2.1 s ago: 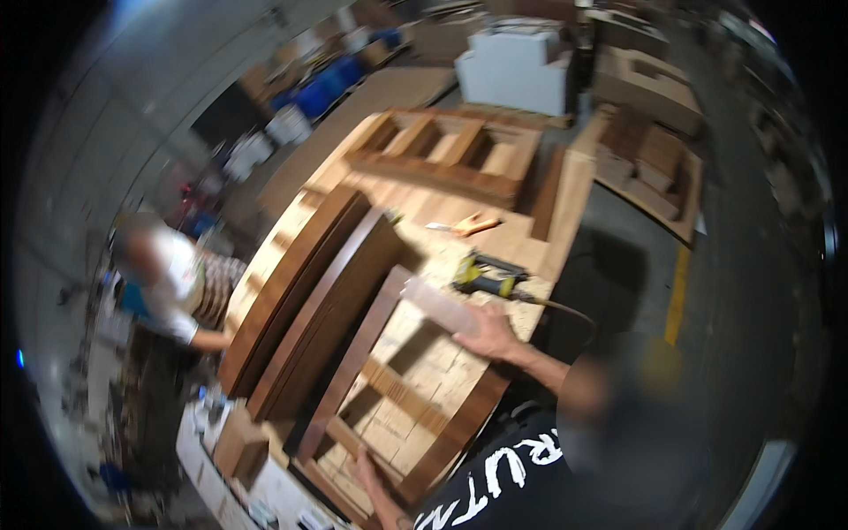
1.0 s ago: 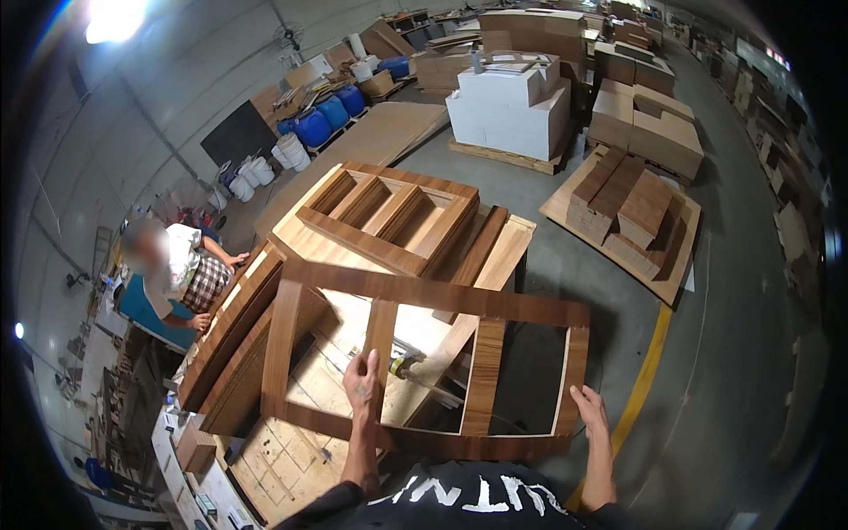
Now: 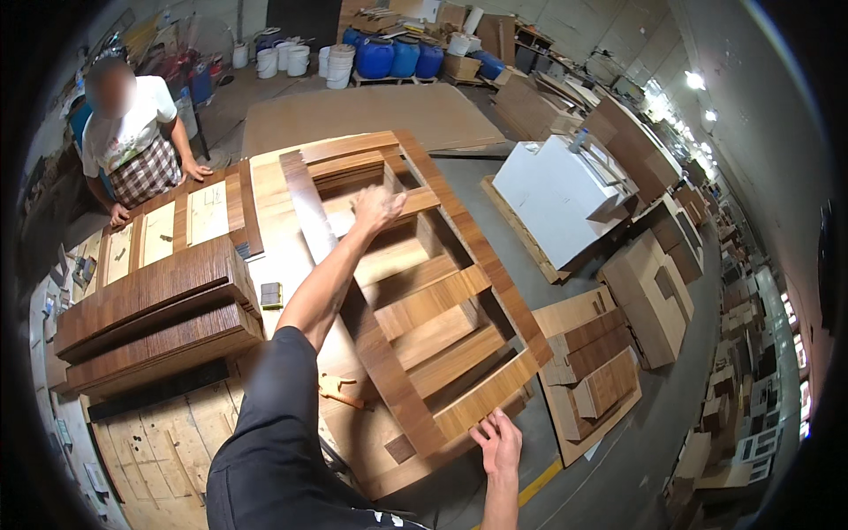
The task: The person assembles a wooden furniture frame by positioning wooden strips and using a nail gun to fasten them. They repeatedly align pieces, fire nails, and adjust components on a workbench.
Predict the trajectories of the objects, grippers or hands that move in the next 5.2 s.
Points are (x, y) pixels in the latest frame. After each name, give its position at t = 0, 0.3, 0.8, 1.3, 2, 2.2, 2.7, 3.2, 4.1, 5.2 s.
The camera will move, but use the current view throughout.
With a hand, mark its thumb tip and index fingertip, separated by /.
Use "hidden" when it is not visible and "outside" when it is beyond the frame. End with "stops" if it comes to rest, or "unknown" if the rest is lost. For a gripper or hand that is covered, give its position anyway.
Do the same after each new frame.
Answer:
assembled wooden ladder frame: (411, 278) (395, 259) (395, 261) (399, 259) (392, 256) stops
long dark wooden board: hidden hidden hidden hidden hidden hidden hidden hidden (153, 318) (151, 400)
left hand: (406, 199)/(384, 210) (423, 309)/(406, 273) (410, 293)/(387, 272) (400, 299)/(391, 274) (353, 482)/(349, 473) (308, 522)/(304, 521) outside outside outside outside
right hand: (499, 413)/(489, 407) (453, 430)/(448, 429) (477, 474)/(473, 473) (469, 486)/(466, 484) (445, 529)/(441, 527) outside (348, 527)/(351, 527) (254, 506)/(261, 504) (157, 317)/(156, 303) (168, 411)/(150, 393)

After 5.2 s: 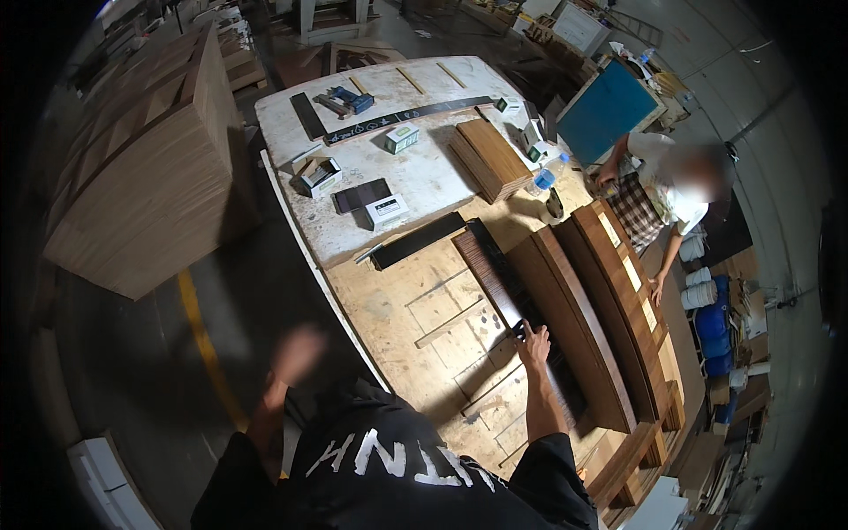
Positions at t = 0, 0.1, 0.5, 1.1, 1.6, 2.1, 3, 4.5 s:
left hand: (323, 343)/(315, 331) (322, 347)/(314, 336) (326, 350)/(316, 340) (338, 344)/(328, 332) (354, 261)/(352, 256) (387, 253)/(378, 253) (453, 228)/(449, 224) (474, 188)/(464, 195)
right hand: (514, 342)/(525, 319) (514, 341)/(524, 321) (513, 332)/(515, 318) (502, 330)/(510, 316) (498, 332)/(513, 333) (503, 333)/(513, 343) (496, 324)/(513, 330) (492, 318)/(508, 324)

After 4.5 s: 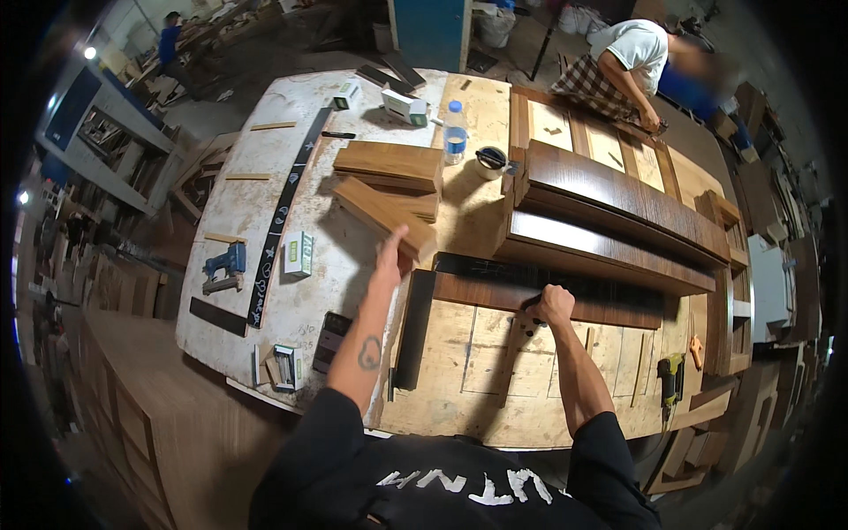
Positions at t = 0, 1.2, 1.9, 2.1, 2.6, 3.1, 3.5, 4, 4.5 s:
short wooden strip: hidden hidden hidden hidden hidden hidden (584, 390) (596, 366) (599, 373)
short wooden strip: (384, 217) (514, 396) (533, 380) (535, 373) (538, 353) (533, 351) (591, 375) (592, 356) (616, 365)
left hand: (405, 226)/(401, 233) (448, 380)/(430, 353) (452, 357)/(438, 329) (453, 357)/(447, 328) (453, 356)/(455, 331) (449, 356)/(454, 332) (448, 354)/(451, 333) (461, 388)/(450, 364) (514, 411)/(502, 390)
right hand: (529, 311)/(546, 301) (505, 397)/(513, 385) (522, 382)/(538, 367) (523, 375)/(540, 360) (522, 364)/(552, 340) (517, 360)/(551, 338) (575, 381)/(605, 369) (580, 367)/(607, 350) (603, 375)/(624, 360)

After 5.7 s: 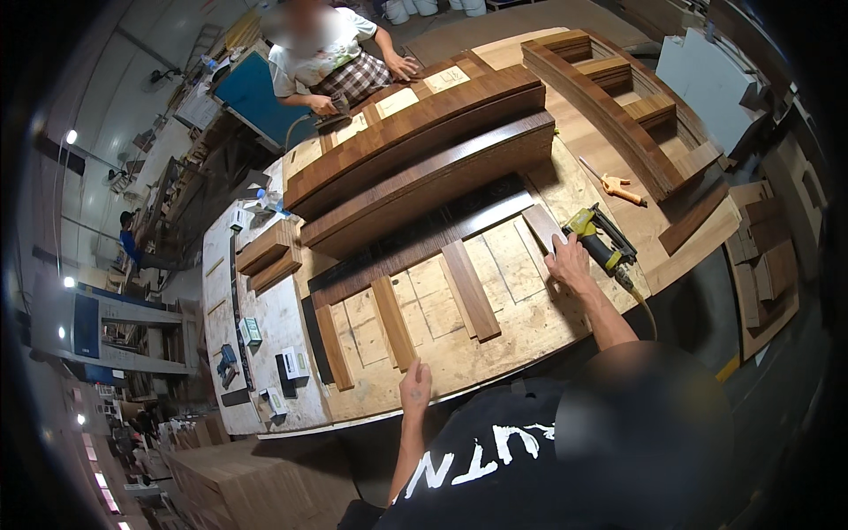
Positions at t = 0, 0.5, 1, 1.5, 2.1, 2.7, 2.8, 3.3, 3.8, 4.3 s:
short wooden strip: (554, 244) (552, 243) (571, 273) (586, 280) (572, 288) (613, 352) (592, 339) (542, 290) (549, 252) (548, 248)
left hand: (427, 368)/(418, 360) (427, 370)/(420, 362) (431, 371)/(425, 364) (413, 390)/(411, 385) (427, 364)/(423, 357) (410, 339)/(409, 331) (408, 337)/(407, 328) (401, 353)/(397, 346) (417, 385)/(410, 379) (424, 404)/(415, 397)
right hand: (551, 255)/(557, 240) (544, 253)/(551, 233) (563, 283)/(570, 260) (582, 285)/(592, 267) (565, 295)/(575, 281) (605, 362)/(614, 344) (587, 349)/(595, 326) (537, 295)/(546, 275) (547, 264)/(556, 242) (543, 257)/(547, 238)

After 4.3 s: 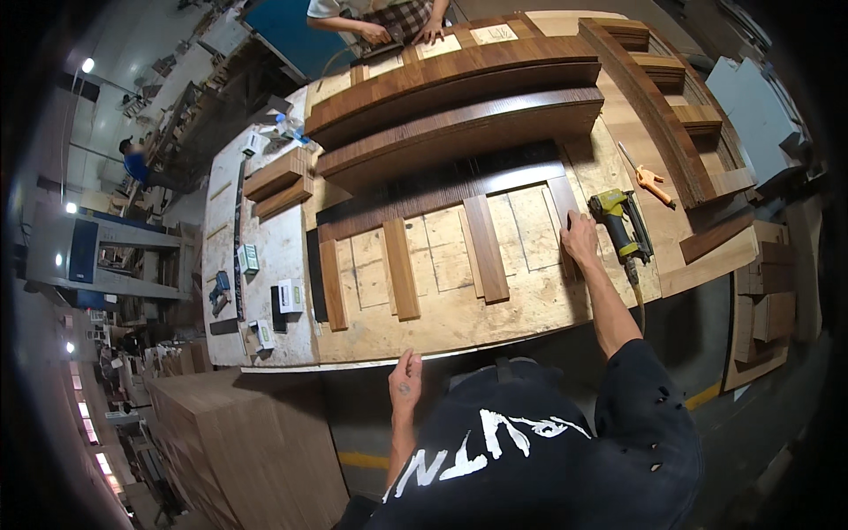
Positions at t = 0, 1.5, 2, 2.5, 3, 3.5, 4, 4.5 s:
short wooden strip: (570, 223) (563, 233) (574, 255) (567, 231) (568, 231) (569, 233) stops
left hand: (418, 357)/(409, 349) (573, 232)/(548, 212) (586, 261)/(563, 237) (575, 223)/(550, 205) (576, 221)/(553, 202) (577, 224)/(555, 206) (583, 238)/(560, 219) (582, 235)/(560, 218)
right hand: (563, 230)/(571, 212) (586, 206)/(583, 201) (596, 196)/(594, 194) (596, 196)/(594, 193) (593, 196)/(592, 195) (590, 193)/(590, 192) (564, 207)/(554, 201) (565, 210)/(550, 203)

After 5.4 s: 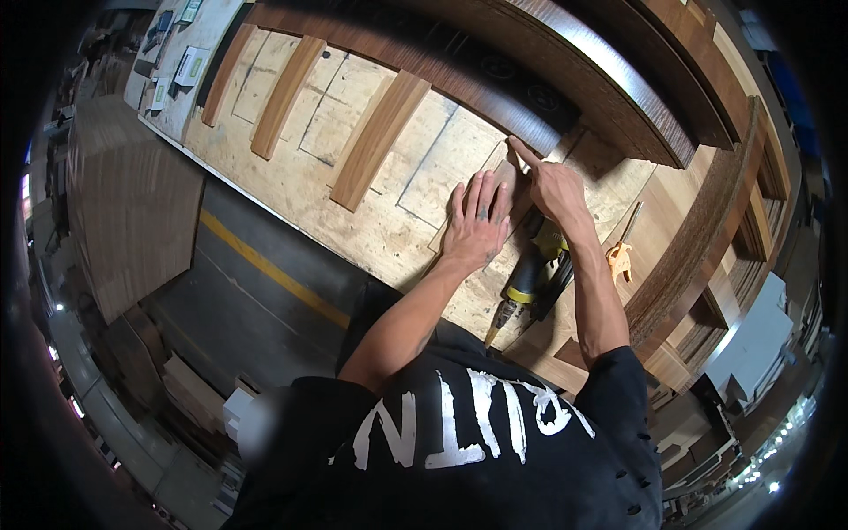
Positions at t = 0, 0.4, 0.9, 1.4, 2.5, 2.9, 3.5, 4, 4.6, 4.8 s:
short wooden strip: (484, 215) (485, 216) (482, 215) (495, 197) (501, 195) (499, 195) (500, 196) (498, 200) stops
yellow-green nail gun: (537, 265) (537, 265) (537, 265) (537, 265) (537, 265) (537, 265) (537, 265) (546, 253) (618, 229) (595, 195)
left hand: (505, 222)/(502, 182) (505, 221)/(502, 182) (503, 220)/(499, 181) (516, 201)/(512, 163) (524, 196)/(528, 152) stops
right hand: (539, 173)/(517, 139) (560, 190)/(536, 150) (543, 179)/(522, 138) (569, 204)/(570, 171) (527, 186)/(549, 163) (531, 191)/(548, 157) (531, 199)/(542, 160) (518, 271)/(566, 247) (599, 237)/(603, 235) (580, 208)/(584, 204)

